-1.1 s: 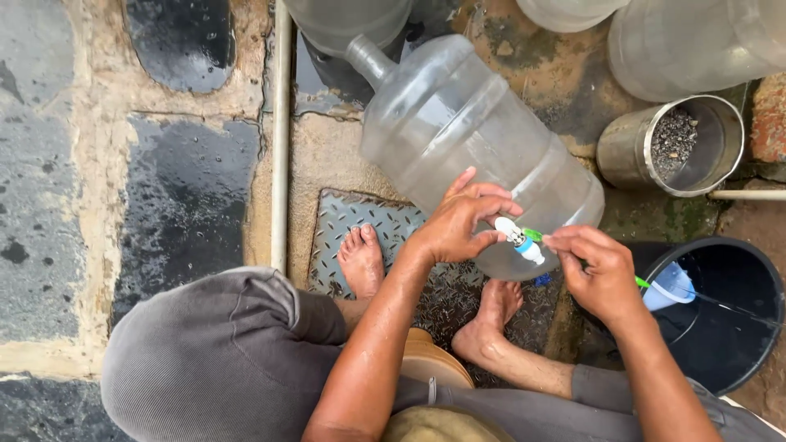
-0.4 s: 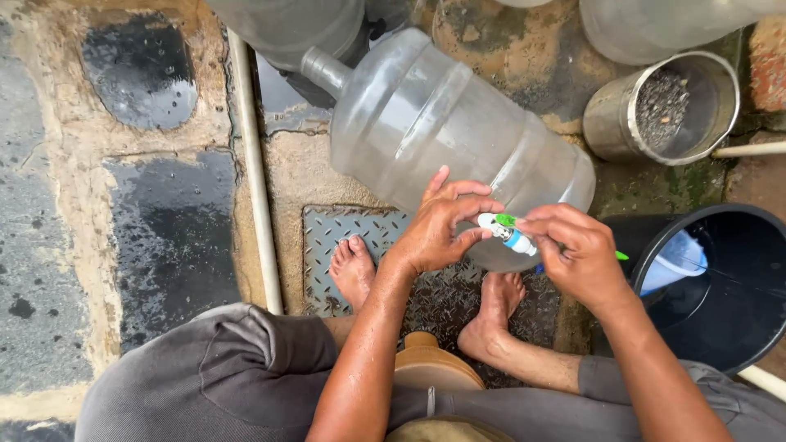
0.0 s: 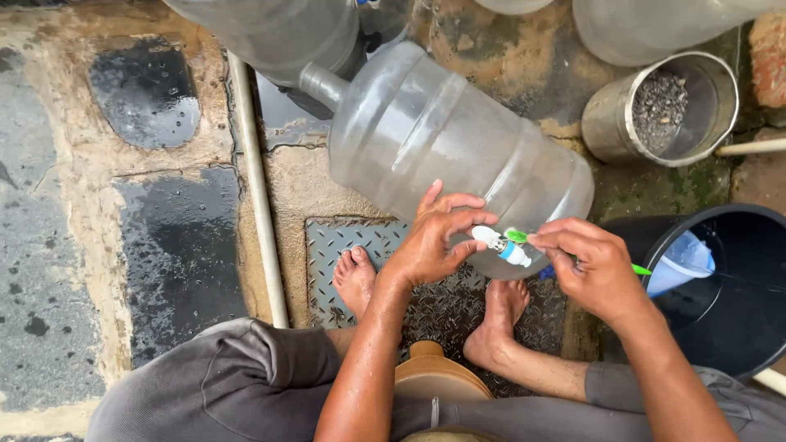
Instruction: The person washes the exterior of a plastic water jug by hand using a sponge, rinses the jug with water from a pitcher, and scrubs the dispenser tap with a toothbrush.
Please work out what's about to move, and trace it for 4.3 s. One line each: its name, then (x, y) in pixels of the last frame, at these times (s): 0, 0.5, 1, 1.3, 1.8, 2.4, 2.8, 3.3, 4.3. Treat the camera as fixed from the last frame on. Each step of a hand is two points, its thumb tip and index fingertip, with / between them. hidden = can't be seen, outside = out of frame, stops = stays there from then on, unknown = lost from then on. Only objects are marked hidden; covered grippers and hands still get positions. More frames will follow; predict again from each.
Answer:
clear plastic water jug with white tap: (454, 153) (458, 156) (466, 160) (455, 179) (446, 184) (444, 180) (457, 164) (492, 173) (478, 180)
green and white toothbrush: (575, 253) (577, 252) (533, 278) (568, 298) (548, 293) (482, 325) (562, 260) (607, 268) hidden
blue plastic pitcher: (682, 263) (682, 263) (682, 263) (682, 263) (682, 263) (682, 263) (682, 263) (682, 263) (662, 329)
left hand: (483, 249)/(497, 222) (485, 251)/(496, 222) (495, 230)/(513, 214) (485, 240)/(503, 227) (445, 277)/(448, 266) (440, 278)/(453, 272) (468, 255)/(458, 228) (524, 250)/(525, 226) (510, 234)/(506, 223)
right hand: (544, 245)/(528, 232) (545, 251)/(527, 236) (536, 283)/(523, 258) (566, 300)/(556, 278) (552, 306)/(546, 279) (490, 333)/(475, 313) (550, 275)/(550, 250) (610, 259)/(617, 240) (713, 337)/(735, 309)

